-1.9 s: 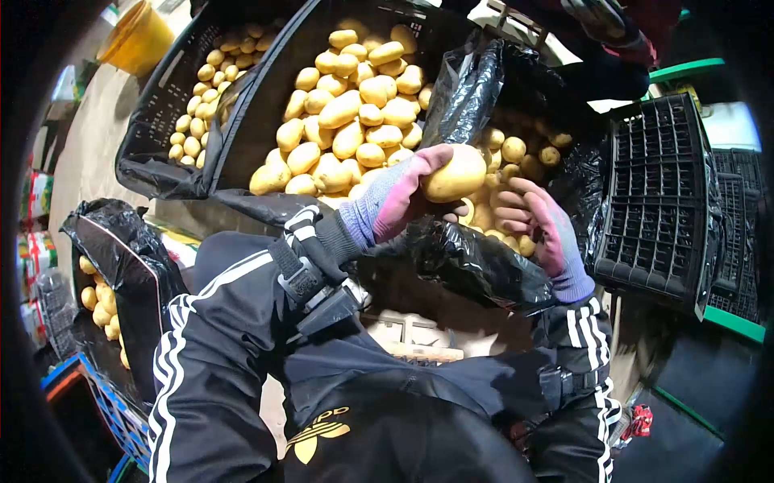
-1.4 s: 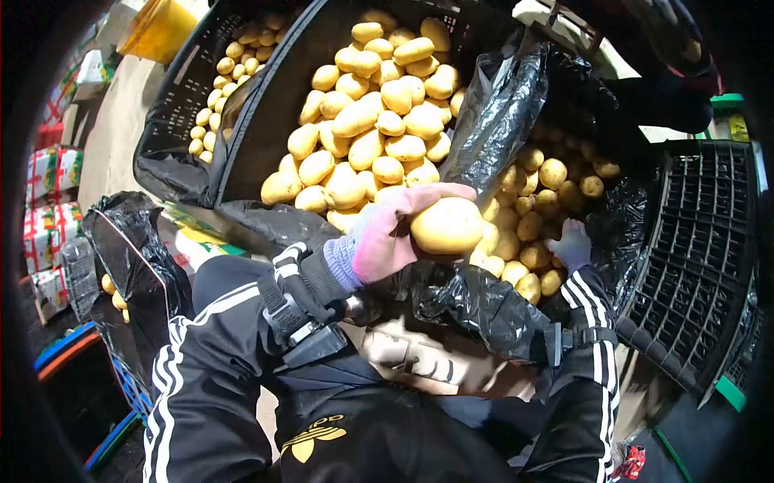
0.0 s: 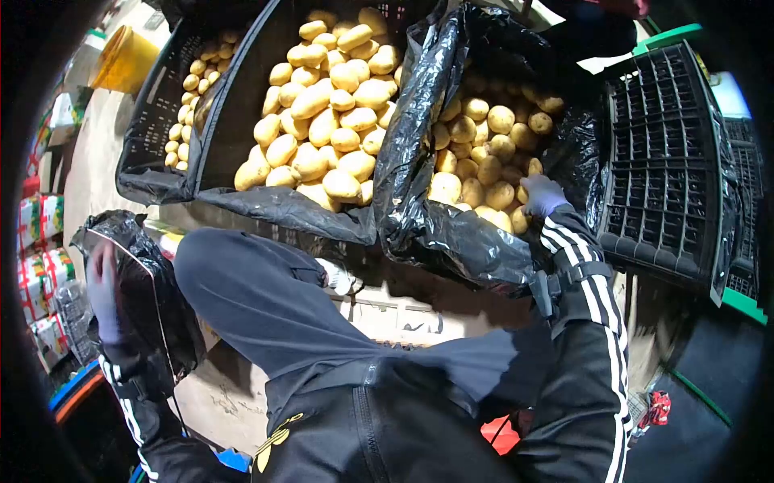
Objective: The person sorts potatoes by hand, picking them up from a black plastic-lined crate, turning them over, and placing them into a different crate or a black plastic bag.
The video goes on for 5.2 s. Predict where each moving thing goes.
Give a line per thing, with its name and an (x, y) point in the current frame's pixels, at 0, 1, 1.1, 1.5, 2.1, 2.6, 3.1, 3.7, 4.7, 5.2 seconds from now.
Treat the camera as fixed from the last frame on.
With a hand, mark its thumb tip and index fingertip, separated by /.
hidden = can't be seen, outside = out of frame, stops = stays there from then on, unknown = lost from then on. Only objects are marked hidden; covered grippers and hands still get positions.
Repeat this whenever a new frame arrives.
round yellow potato: hidden (457, 197) (454, 200) (431, 158) (414, 147) (397, 210) (397, 224) (383, 216) (392, 244) (167, 278)
large yellow potato: hidden hidden hidden hidden hidden (495, 183) (479, 191) (468, 165) (471, 176) (380, 105)
left hand: (105, 253)/(107, 243) (439, 229)/(456, 152) (435, 236)/(459, 154) (415, 136)/(444, 146) (392, 109)/(435, 134) (426, 178)/(440, 155) (431, 197)/(440, 166) (400, 144)/(438, 172) (439, 217)/(440, 161) (349, 105)/(355, 109)
right hand: (524, 211)/(524, 181) (488, 163)/(453, 169) (488, 164)/(451, 170) (497, 149)/(482, 164) (498, 205)/(494, 180) (525, 157)/(464, 164) (480, 190)/(467, 172) (520, 187)/(479, 179) (491, 193)/(468, 169) (500, 191)/(479, 177)

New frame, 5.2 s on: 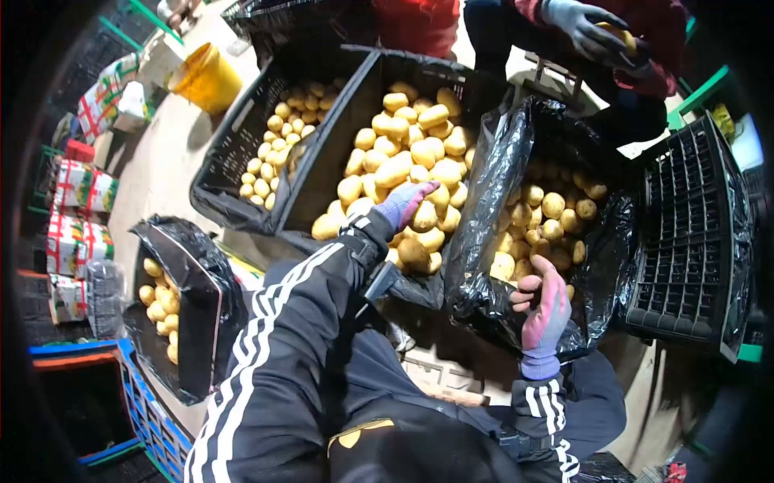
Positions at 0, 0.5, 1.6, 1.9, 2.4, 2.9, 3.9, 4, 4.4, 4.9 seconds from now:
round yellow potato: (250, 299) (155, 285) hidden hidden hidden hidden hidden hidden hidden hidden
yellow potato with small sprout: hidden hidden hidden hidden (526, 270) (492, 238) (483, 311) (479, 313) stops
left hand: (434, 185)/(436, 188) (139, 270)/(154, 267) (507, 275)/(510, 265) (508, 274)/(513, 257) (524, 300)/(543, 241) (477, 201)/(519, 237) (514, 304)/(523, 242) (514, 307)/(519, 253) (505, 313)/(526, 243) (516, 302)/(526, 253)
right hand: (553, 272)/(538, 261) (540, 276)/(519, 262) (527, 253)/(541, 238) (544, 239)/(545, 231) (557, 256)/(534, 262) (546, 312)/(550, 297) (544, 280)/(543, 247) (532, 297)/(538, 252) (532, 302)/(539, 259) (558, 270)/(516, 270)

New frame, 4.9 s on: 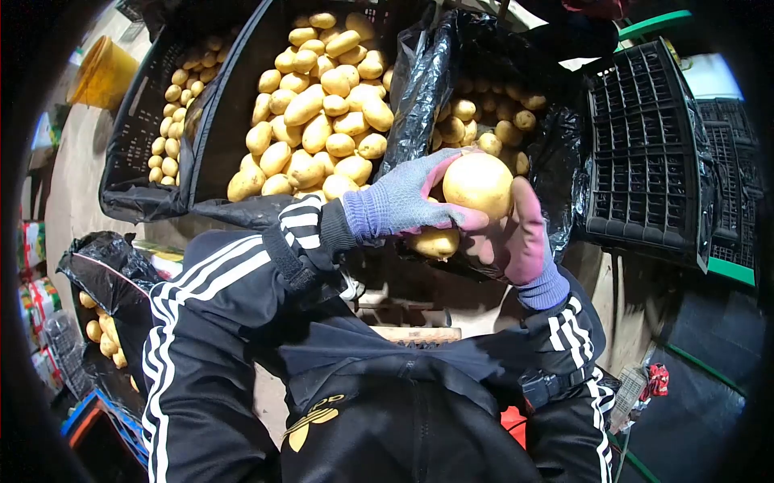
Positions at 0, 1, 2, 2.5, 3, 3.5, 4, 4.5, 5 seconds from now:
yellow potato with small sprout: (434, 242) (415, 196) (304, 155) (306, 96) (373, 158) (423, 240) (420, 241) (386, 169) (342, 131)
oblong yellow potato: (478, 187) (498, 205) (376, 149) (319, 129) stops
smooth yellow potato: hidden hidden hidden hidden (499, 177) (477, 195) (473, 193) (405, 109) hidden
left hand: (484, 223)/(479, 166) (444, 159)/(432, 165) (317, 135)/(330, 119) (318, 81)/(312, 46) (402, 112)/(402, 98) (462, 228)/(468, 188) (465, 227)/(473, 169) (417, 134)/(411, 107) (343, 92)/(351, 100)
right hand: (523, 181)/(470, 186) (533, 182)/(455, 195) (503, 162)/(493, 169) (515, 230)/(511, 211) (499, 171)/(487, 173) (500, 168)/(465, 176) (495, 164)/(452, 177) (499, 151)/(491, 162) (452, 150)/(451, 114)

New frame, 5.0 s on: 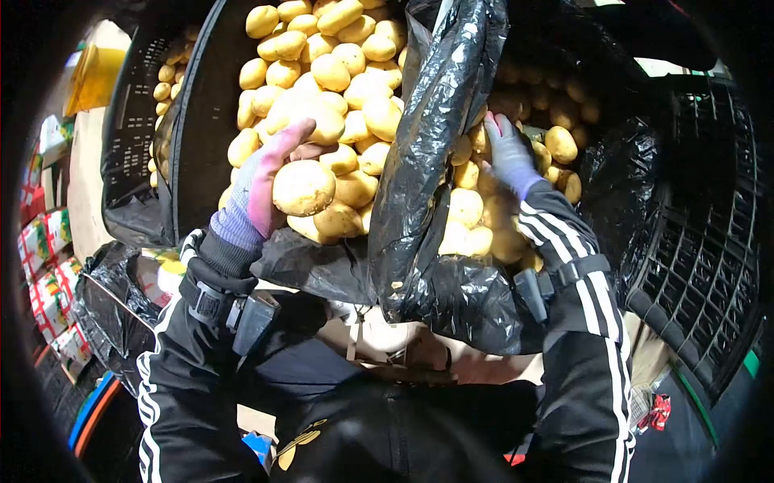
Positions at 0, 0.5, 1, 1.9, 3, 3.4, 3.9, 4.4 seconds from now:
yellow potato with small sprout: (304, 187) (310, 212) (376, 370) (362, 324) (132, 360) hidden hidden hidden
large yellow potato: hidden (506, 165) (450, 322) (419, 275) (130, 341) hidden hidden hidden
plump yellow potato: hidden hidden hidden (509, 126) (497, 405) (510, 400) (516, 415) (161, 450)
left hand: (296, 131)/(322, 128) (308, 146)/(336, 124) (446, 349)/(468, 301) (418, 285)/(439, 249) (118, 362)/(123, 350) (146, 340)/(140, 332) (130, 384)/(111, 366) (194, 482)/(147, 437)
right hand: (484, 163)/(488, 114) (515, 175)/(508, 139) (476, 290)/(451, 264) (531, 119)/(502, 100) (566, 404)/(505, 395) (574, 407)/(531, 388) (584, 421)/(502, 397) outside/(331, 453)

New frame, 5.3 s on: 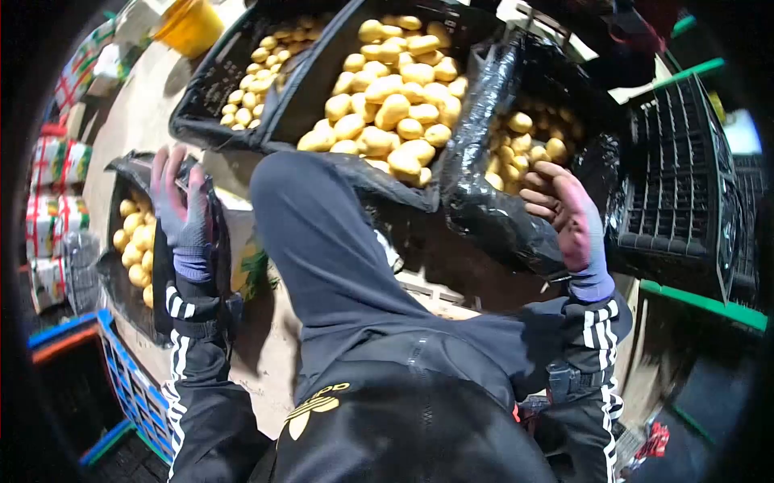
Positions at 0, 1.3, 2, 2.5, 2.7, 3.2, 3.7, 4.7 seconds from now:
pale yellow potato: hidden (531, 167) (427, 90) (348, 100) stops
left hand: (199, 172)/(184, 149) (519, 147)/(528, 108) (407, 55)/(445, 73) (355, 63)/(366, 83) (363, 43)/(378, 59) (499, 115)/(498, 104) (516, 193)/(527, 137) (531, 150)/(537, 176)
right hand: (563, 179)/(540, 167) (557, 133)/(527, 129) (484, 163)/(486, 153) (469, 184)/(458, 174) (459, 174)/(452, 170) (552, 142)/(524, 144) (541, 154)/(539, 148) (552, 154)/(534, 156)

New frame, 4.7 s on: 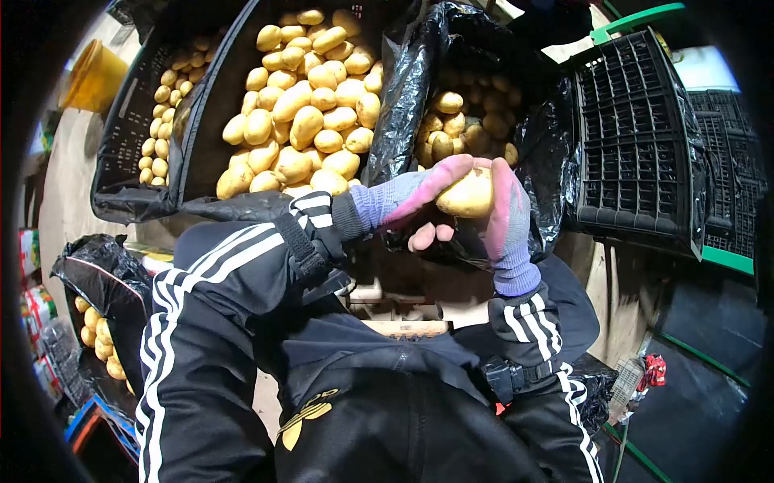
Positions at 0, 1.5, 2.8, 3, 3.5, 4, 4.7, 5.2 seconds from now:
blemished yellow potato: (467, 193) (459, 201) (451, 207) (447, 194) (448, 204) (443, 203) (392, 119) (398, 128)
left hand: (468, 170)/(478, 193) (452, 218)/(457, 196) (459, 240)/(448, 182) (454, 212)/(439, 182) (459, 233)/(454, 179) (444, 179)/(442, 185) (366, 80)/(414, 92) (369, 85)/(416, 123)
right hand: (495, 168)/(471, 169) (480, 193)/(466, 192) (482, 178)/(447, 184) (473, 184)/(458, 183) (470, 184)/(453, 179) (466, 187)/(464, 174) (496, 175)/(495, 160) (429, 147)/(432, 152)

